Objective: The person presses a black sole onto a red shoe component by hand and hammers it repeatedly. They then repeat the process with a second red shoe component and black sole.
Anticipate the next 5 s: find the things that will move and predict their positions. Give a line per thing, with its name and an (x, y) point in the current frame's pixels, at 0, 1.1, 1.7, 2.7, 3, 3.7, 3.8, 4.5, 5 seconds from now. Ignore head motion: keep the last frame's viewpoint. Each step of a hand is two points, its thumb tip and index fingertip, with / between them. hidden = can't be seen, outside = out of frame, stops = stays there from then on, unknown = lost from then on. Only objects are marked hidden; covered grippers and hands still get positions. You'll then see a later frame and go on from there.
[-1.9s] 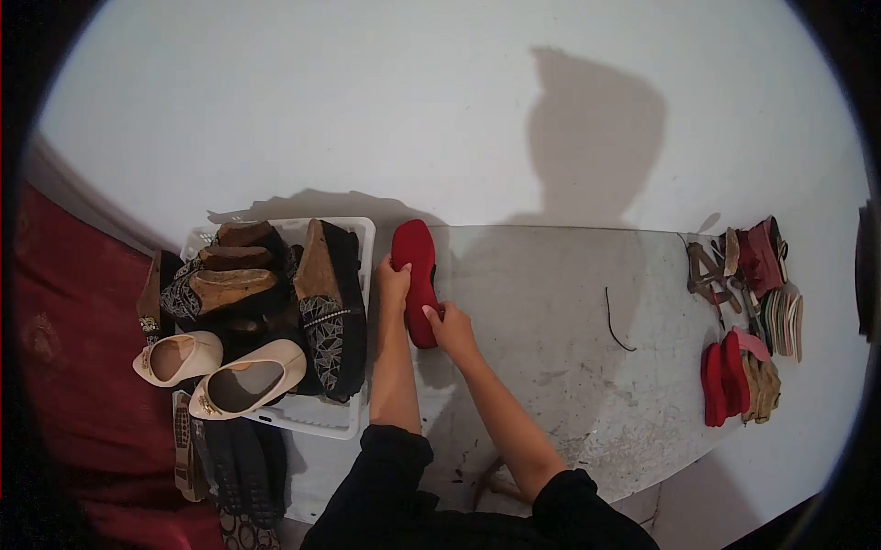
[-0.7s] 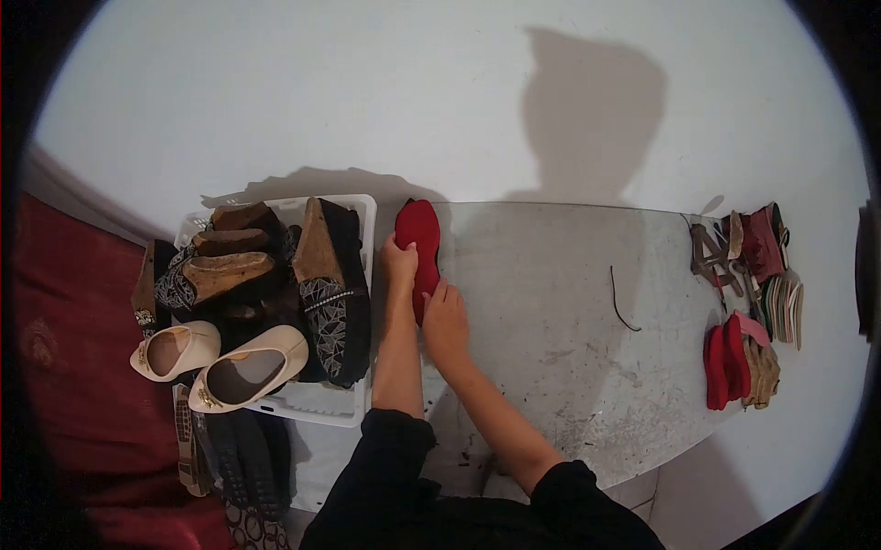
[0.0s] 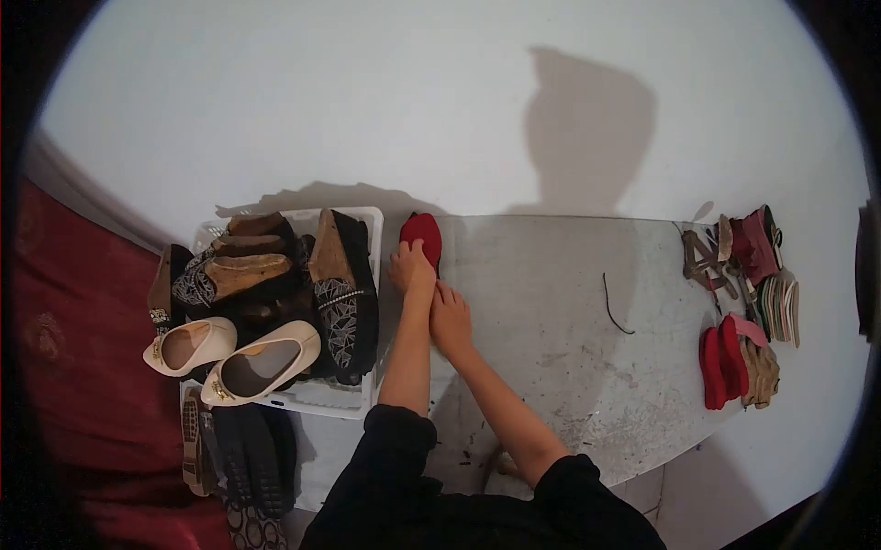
red shoe component with attached black sole: (421, 250) (431, 277) stops
red shoe component with grey underside: (712, 368) (712, 368) (712, 368) (712, 368) (712, 368) (714, 365) (718, 366) (688, 433) (611, 501)
left hand: (421, 256)/(417, 243) (458, 524)/(455, 521) (490, 547)/(485, 546) (677, 471)/(680, 465) (713, 433)/(718, 426) (719, 422)/(722, 413) (721, 417)/(722, 408) (704, 439)/(695, 436) (637, 516)/(624, 512)
right hand: (431, 305)/(435, 282) (501, 535)/(517, 525) outside (705, 470)/(712, 462) (729, 414)/(740, 400) (717, 397)/(729, 380) (721, 399)/(730, 382) (714, 446)/(714, 433) (648, 513)/(647, 502)

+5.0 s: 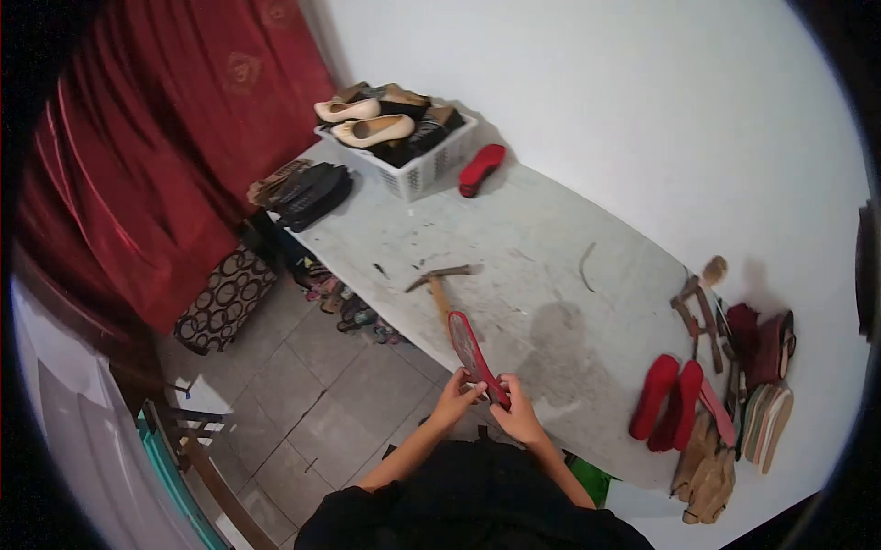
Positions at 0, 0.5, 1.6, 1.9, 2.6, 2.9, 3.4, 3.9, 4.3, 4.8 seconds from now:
red shoe component with grey underside: (476, 360) (355, 355) (349, 244) (360, 230) (325, 214) (337, 229) (333, 224) (320, 241) (325, 245) (320, 228)
black rubber sole: (318, 197) (318, 197) (318, 197) (318, 197) (318, 197) (318, 197) (322, 196) (338, 213) (334, 229) (334, 231)
left hand: (483, 381)/(477, 377) (364, 375)/(361, 372) (339, 249)/(338, 250) (337, 231)/(341, 230) (317, 216)/(329, 222) (317, 222)/(330, 223) (315, 216)/(327, 218) (311, 219)/(323, 220) (316, 231)/(328, 228) (313, 226)/(324, 222)
right hand: (494, 402)/(501, 377) (366, 385)/(372, 367) (338, 256)/(348, 245) (341, 238)/(354, 231) (294, 208)/(305, 189) (284, 208)/(292, 191) (290, 204)/(301, 198) (324, 215)/(325, 213) (314, 236)/(320, 236) (299, 224)/(320, 220)

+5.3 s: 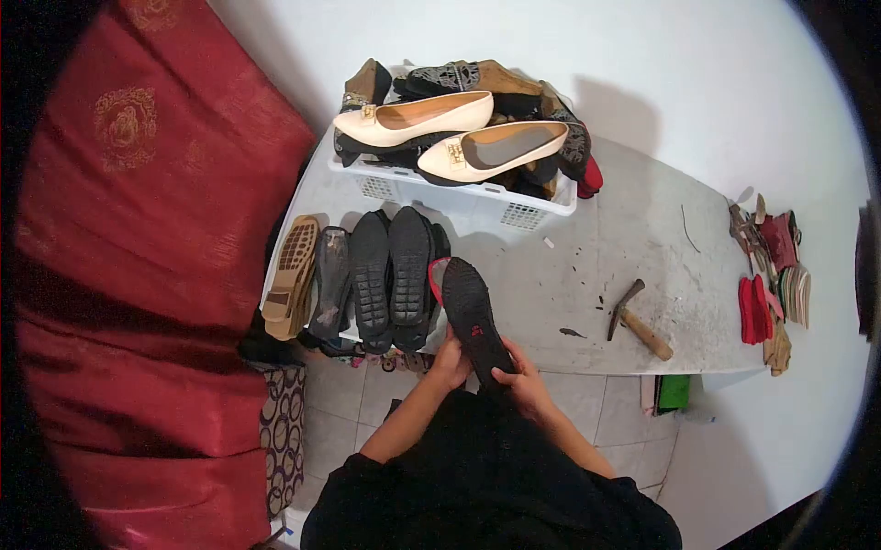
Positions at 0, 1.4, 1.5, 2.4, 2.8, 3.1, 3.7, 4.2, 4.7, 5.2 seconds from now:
red shoe component with grey underside: (464, 323) (598, 326) (611, 327) (634, 306) (629, 292) (621, 285) stops
black rubber sole: (476, 323) (579, 329) (594, 329) (628, 307) (621, 295) (613, 289) stops
left hand: (468, 332)/(470, 315) (586, 330)/(589, 330) (597, 330)/(605, 333) (643, 308)/(646, 307) (635, 285)/(633, 284) (627, 272)/(632, 278) (633, 278)/(631, 283) (633, 277)/(633, 278) (633, 284)/(631, 289) (632, 284)/(628, 289)
right hand: (491, 372)/(495, 341) (589, 381)/(613, 354) (602, 376)/(625, 352) (643, 351)/(644, 322) (640, 334)/(634, 312) (638, 311)/(627, 302) (633, 306)/(622, 305) stops

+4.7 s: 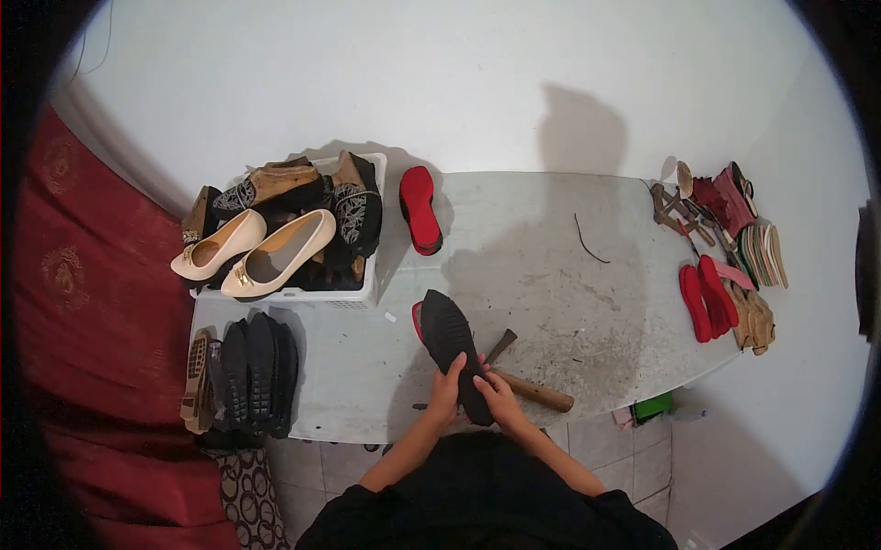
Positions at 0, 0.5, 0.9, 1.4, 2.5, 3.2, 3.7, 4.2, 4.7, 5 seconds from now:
red shoe component with grey underside: (449, 357) (448, 359) (447, 358) (446, 357) (432, 357) (436, 358) (438, 359) (434, 365) stops
hammer with wooden handle: (522, 385) (522, 385) (522, 385) (522, 385) (522, 385) (522, 385) (522, 385) (522, 385) (519, 384) (535, 367)
left hand: (461, 354)/(472, 354) (460, 354)/(469, 355) (460, 354)/(468, 354) (460, 354)/(469, 355) (441, 348)/(455, 350) (441, 351)/(466, 358) (449, 353)/(464, 346) (433, 351)/(454, 348) (434, 352)/(454, 348) (434, 356)/(447, 355)
right hand: (476, 377)/(470, 376) (475, 378)/(468, 377) (475, 378)/(469, 376) (474, 379)/(469, 375) (482, 379)/(467, 374) (480, 381)/(477, 382) (474, 389)/(482, 382) (470, 393)/(480, 389) (506, 391)/(519, 374) (525, 360)/(529, 366)

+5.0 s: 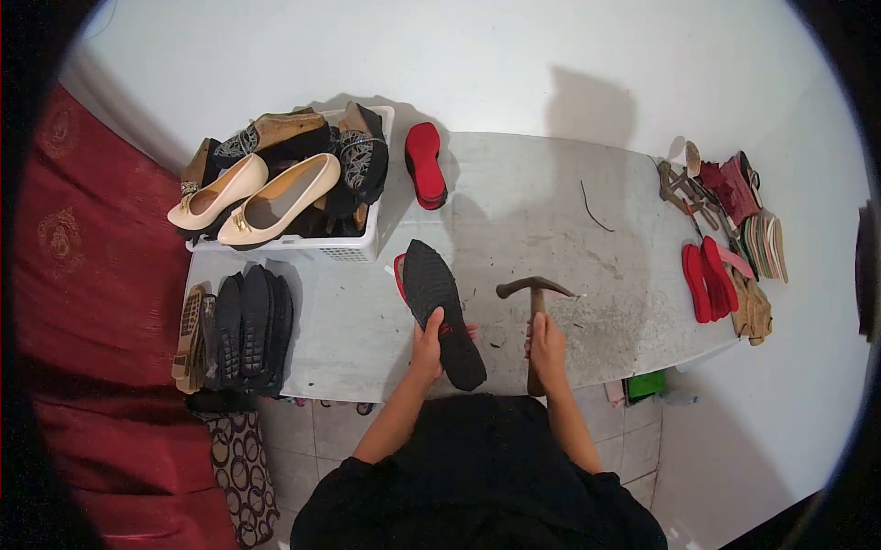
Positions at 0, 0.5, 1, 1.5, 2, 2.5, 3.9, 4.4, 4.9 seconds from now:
black rubber sole: (442, 313) (460, 314) (460, 312) (458, 310) (456, 311) (455, 311) (457, 313) (452, 310) (447, 309)
hammer with wooden handle: (537, 327) (505, 306) (494, 301) (497, 304) (490, 320) (496, 319) (501, 319) (503, 324) (483, 335)
left hand: (436, 307)/(448, 308) (460, 310)/(465, 309) (461, 315)/(460, 303) (459, 315)/(462, 307) (456, 316)/(456, 306) (457, 316)/(459, 307) (461, 323)/(463, 313) (452, 316)/(462, 312) (448, 315)/(449, 310)
right hand: (528, 318)/(531, 326) (497, 323)/(505, 314) (484, 319)/(494, 311) (484, 325)/(495, 317) (475, 339)/(487, 325) (483, 337)/(493, 328) (489, 337)/(498, 329) (489, 344)/(499, 330) (474, 352)/(484, 339)

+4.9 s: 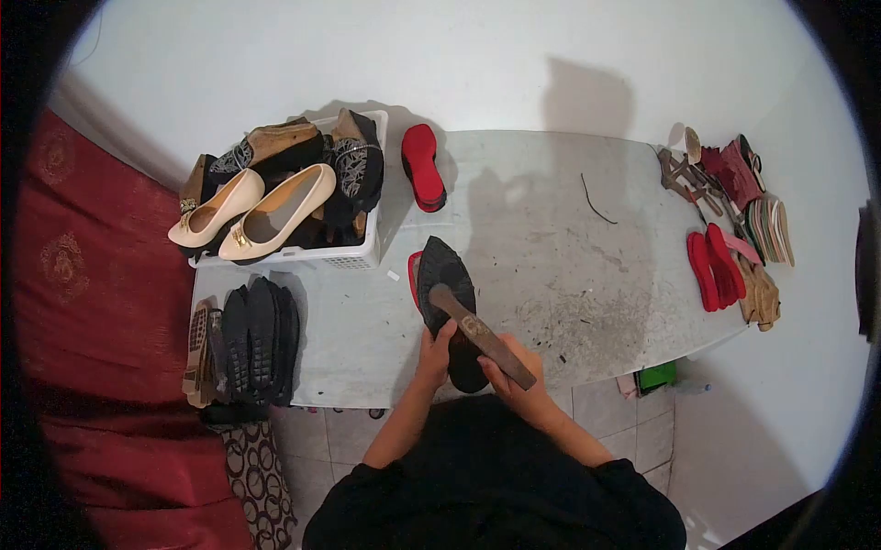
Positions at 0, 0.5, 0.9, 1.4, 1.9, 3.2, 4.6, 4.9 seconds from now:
red shoe component with grey underside: (438, 318) (438, 317) (433, 315) (422, 316) (420, 315) (412, 312) (429, 315) (439, 318)
black rubber sole: (450, 313) (451, 314) (445, 310) (433, 311) (431, 310) (423, 307) (443, 310) (451, 314)
hammer with wooden handle: (486, 340) (496, 330) (483, 333) (484, 342) (480, 358) (488, 376) (500, 353) (509, 338)
left hand: (451, 320)/(452, 314) (452, 314)/(455, 308) (444, 313)/(452, 307) (426, 311)/(434, 304) (425, 308)/(440, 309) (415, 301)/(430, 305) (432, 310)/(445, 306) (445, 313)/(458, 308)
right hand: (478, 356)/(487, 343) (485, 350)/(497, 335) (483, 353)/(495, 340) (479, 368)/(492, 351) (482, 378)/(492, 367) (492, 396)/(502, 385) (502, 377)/(510, 364) (508, 359)/(516, 347)

